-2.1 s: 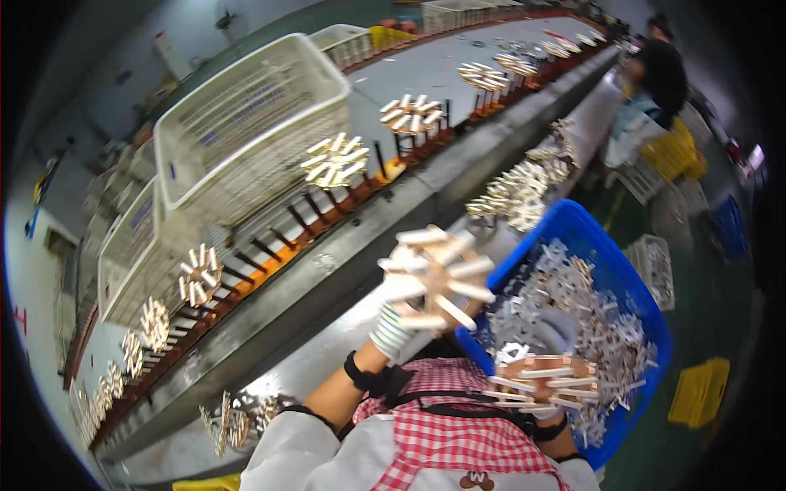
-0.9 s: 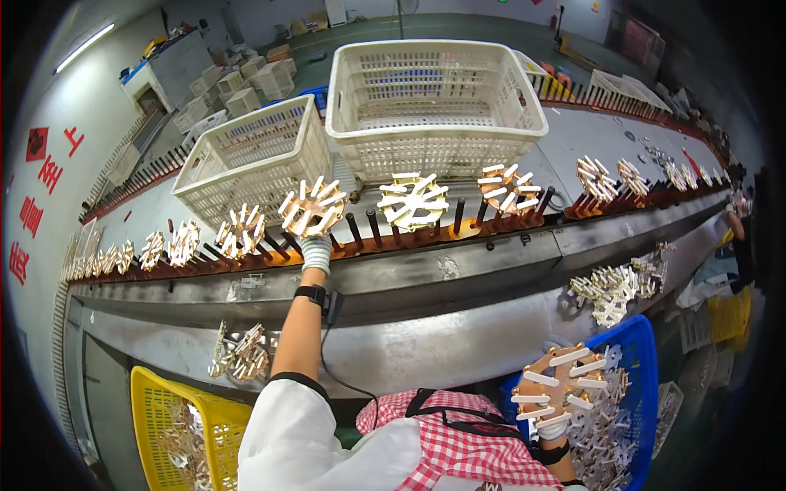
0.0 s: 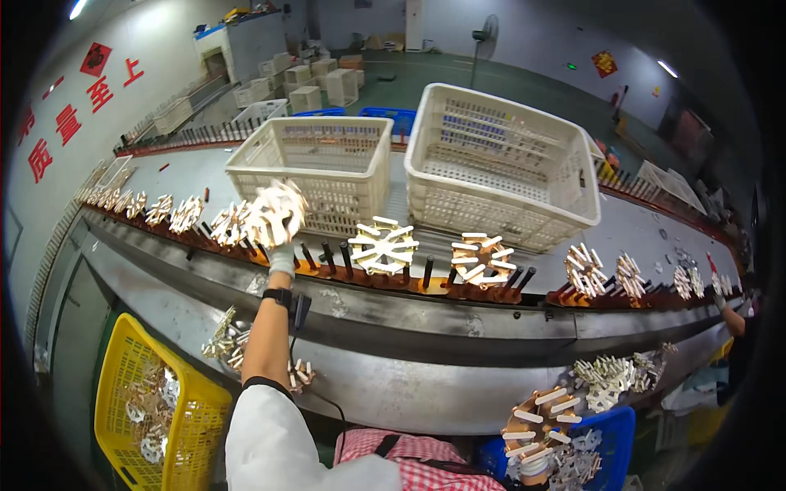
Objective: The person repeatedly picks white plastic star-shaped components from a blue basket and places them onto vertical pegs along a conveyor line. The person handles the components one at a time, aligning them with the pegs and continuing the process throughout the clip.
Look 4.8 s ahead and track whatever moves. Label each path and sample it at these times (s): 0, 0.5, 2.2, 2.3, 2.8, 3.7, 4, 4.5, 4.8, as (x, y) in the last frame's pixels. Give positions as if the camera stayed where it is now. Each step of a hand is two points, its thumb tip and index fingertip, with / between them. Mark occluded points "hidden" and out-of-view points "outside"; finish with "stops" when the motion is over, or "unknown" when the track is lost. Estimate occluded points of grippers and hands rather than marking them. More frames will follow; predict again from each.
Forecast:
copper star-shaped disc with white sticks: (275, 212) (304, 227) (231, 210) (231, 210) (231, 210) (231, 210) hidden hidden hidden
copper star-shaped disc with white sticks: (540, 423) (525, 394) (421, 272) (417, 279) (584, 284) (529, 273) stops
copper star-shaped disc with white sticks: (298, 374) (298, 374) (298, 374) (298, 374) (298, 374) (298, 374) (375, 388) (533, 410) (602, 415)
left hand: (291, 226)/(285, 217) (284, 238)/(274, 229) (204, 220)/(194, 208) (207, 224)/(195, 211) (303, 352)/(305, 343) (330, 396)/(334, 404) (359, 391)/(362, 391) (497, 400)/(499, 394) (561, 432)/(580, 413)
right hand: (571, 394)/(559, 381) (538, 374)/(534, 367) (412, 270)/(409, 263) (402, 276)/(402, 270) (585, 288)/(589, 282) (487, 359)/(492, 351) (444, 410)/(443, 407) (534, 421)/(524, 410) (606, 430)/(595, 423)

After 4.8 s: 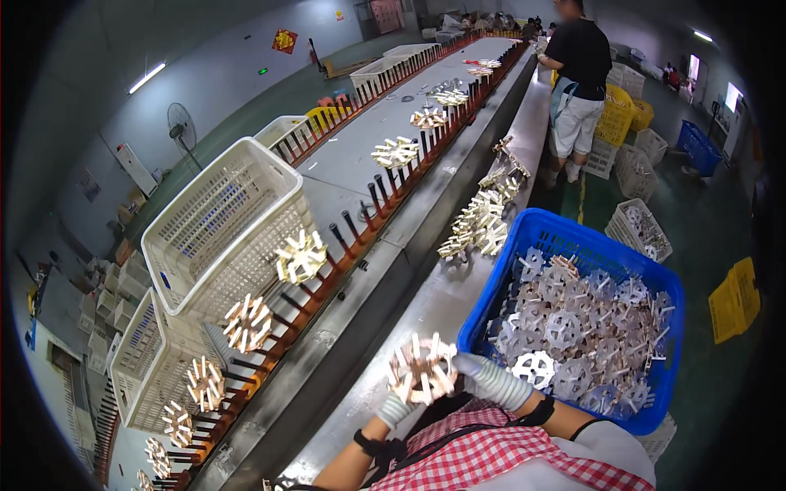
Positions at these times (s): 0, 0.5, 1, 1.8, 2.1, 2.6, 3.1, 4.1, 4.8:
copper star-shaped disc with white sticks: (421, 368) (334, 213) (319, 235) (290, 280) stops
copper star-shaped disc with white sticks: hidden hidden hidden hidden hidden hidden hidden (436, 212) (363, 202)
left hand: (437, 383)/(430, 356) (351, 225)/(345, 219) (334, 243)/(327, 237) (238, 347)/(225, 349) (232, 347)/(222, 348) (261, 318)/(250, 317) (493, 308)/(494, 308) (447, 233)/(447, 234) (369, 216)/(363, 213)
right hand: (454, 363)/(439, 364) (568, 313)/(553, 317) (556, 299)/(546, 305) (504, 300)/(496, 307) (519, 296)/(511, 304) (539, 326)/(543, 328) (531, 319)/(535, 318) (557, 307)/(561, 305) (571, 298)/(571, 298)

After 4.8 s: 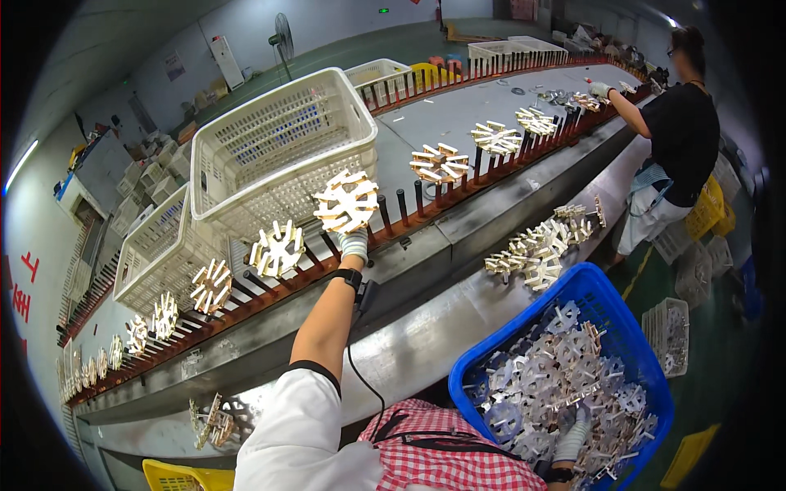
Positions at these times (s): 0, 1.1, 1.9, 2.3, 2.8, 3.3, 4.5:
copper star-shaped disc with white sticks: (346, 200) (266, 279) stops
copper star-shaped disc with white sticks: hidden (523, 378) (513, 369) (453, 369) (456, 296) (448, 207) (375, 192)
left hand: (360, 218)/(354, 211) (260, 262)/(258, 257) (239, 304)/(226, 294) (421, 392)/(429, 372) (451, 326)/(459, 303) (462, 216)/(463, 202) (435, 255)/(424, 244)
right hand: (583, 408)/(583, 405) (545, 393)/(544, 370) (515, 387)/(513, 364) (456, 386)/(447, 370) (514, 401)/(522, 399) (539, 392)/(549, 384) (536, 364)/(550, 357)

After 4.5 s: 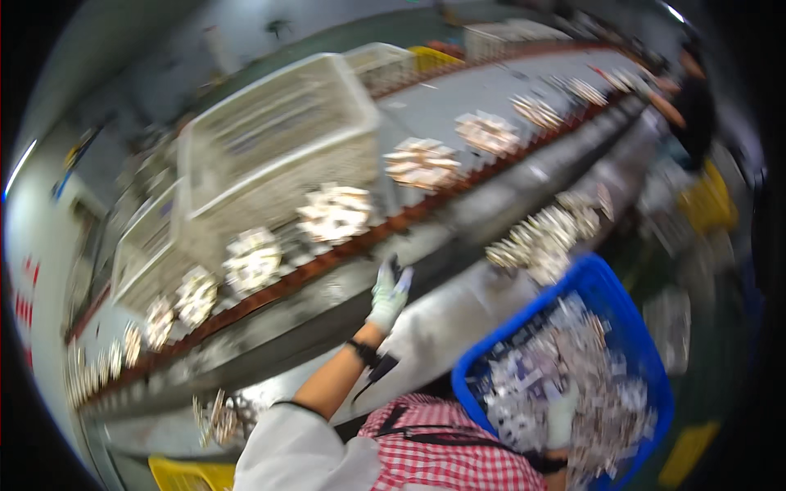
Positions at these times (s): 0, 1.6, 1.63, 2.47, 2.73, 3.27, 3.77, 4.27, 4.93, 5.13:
copper star-shaped disc with white sticks: hidden (506, 293) (502, 290) (510, 247) (507, 196) (474, 164) (467, 165) stops
copper star-shaped disc with white sticks: hidden hidden hidden (560, 295) (556, 288) (565, 298) (571, 268) (566, 229) (559, 228) (545, 227)
copper star-shaped disc with white sticks: hidden hidden hidden hidden hidden hidden hidden (578, 278) (582, 297) (593, 280)
left hand: (406, 274)/(390, 261) (444, 341)/(458, 328) (440, 339)/(454, 328) (468, 295)/(481, 274) (482, 246)/(487, 232) (462, 185)/(459, 177) (468, 212)/(455, 209) (551, 271)/(554, 272) (538, 265)/(539, 258) (528, 257)/(528, 248)
right hand: (545, 384)/(558, 371) (513, 420)/(512, 419) (509, 421)/(508, 420) (577, 334)/(565, 351) (575, 326)/(562, 344) (583, 330)/(571, 344) (584, 306)/(574, 322) (573, 271)/(567, 278) (581, 294)/(571, 284) (585, 273)/(575, 271)

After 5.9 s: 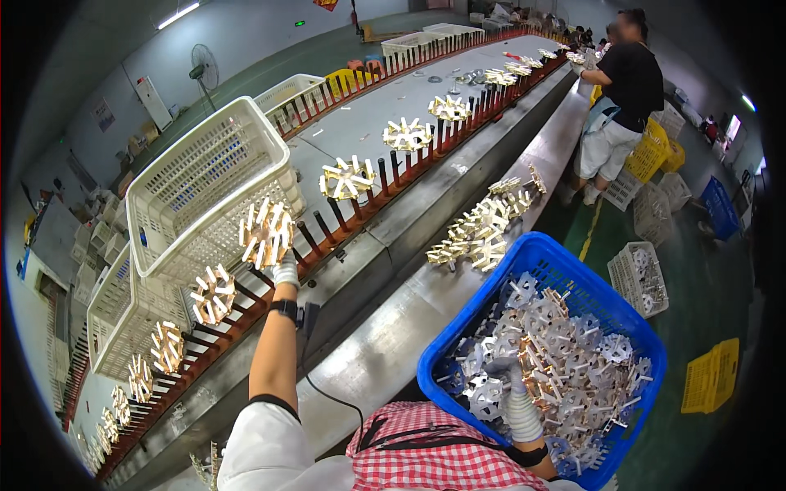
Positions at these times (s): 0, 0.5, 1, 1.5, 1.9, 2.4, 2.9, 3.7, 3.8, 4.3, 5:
copper star-shaped disc with white sticks: (538, 372) (533, 329) (564, 270) (570, 238) (579, 213) (579, 183) (567, 146) (571, 106) (570, 105) (569, 99) (431, 109)
left hand: (286, 245)/(280, 240) (330, 263)/(319, 258) (328, 193)/(319, 197) (322, 193)/(311, 193) (342, 188)/(327, 198) (467, 172)/(460, 163) (563, 185)/(553, 171) (552, 149)/(548, 145) (553, 150)/(547, 146) (557, 140)/(551, 136) (429, 126)/(420, 127)
right hand: (515, 366)/(497, 367) (505, 346)/(498, 342) (538, 297)/(524, 298) (547, 269)/(534, 272) (557, 242)/(545, 246) (565, 210)/(556, 210) (547, 192)/(548, 182) (566, 146)/(566, 126) (566, 142)/(567, 123) (569, 130)/(567, 118) (590, 139)/(589, 133)

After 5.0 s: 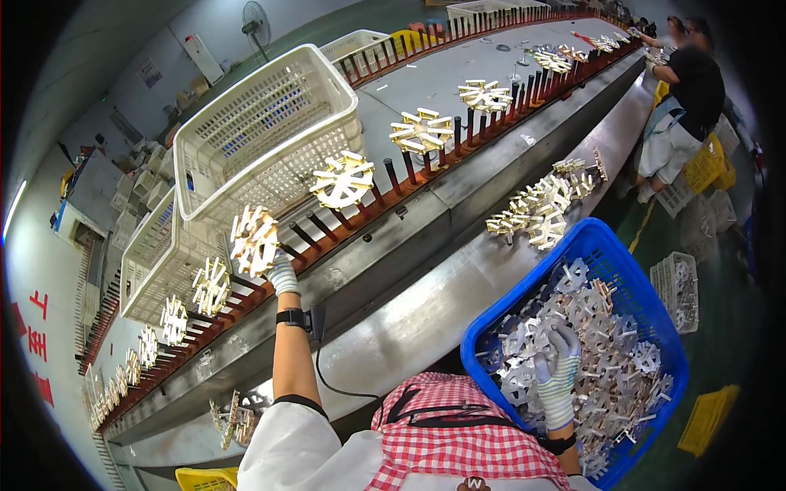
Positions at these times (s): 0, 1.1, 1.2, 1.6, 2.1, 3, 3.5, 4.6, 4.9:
copper star-shaped disc with white sticks: (254, 239) (274, 234) (274, 234) (274, 234) (274, 234) hidden hidden hidden hidden
copper star-shaped disc with white sticks: hidden hidden hidden hidden hidden hidden hidden (613, 180) (534, 128)
copper star-shaped disc with white sticks: hidden hidden hidden hidden hidden hidden hidden (653, 189) (624, 147)
left hand: (280, 244)/(275, 240) (329, 193)/(321, 191) (331, 197)/(325, 194) (328, 204)/(323, 202) (353, 196)/(345, 195) (318, 208)/(314, 203) (545, 146)/(528, 138) (605, 186)/(602, 191) (554, 135)/(553, 138)
right hand: (539, 356)/(554, 336) (550, 282)/(554, 267) (550, 285)/(553, 270) (553, 270)/(556, 259) (586, 232)/(586, 222) (596, 205)/(598, 199) (618, 221)/(619, 220) (646, 197)/(643, 195) (619, 157)/(614, 152)

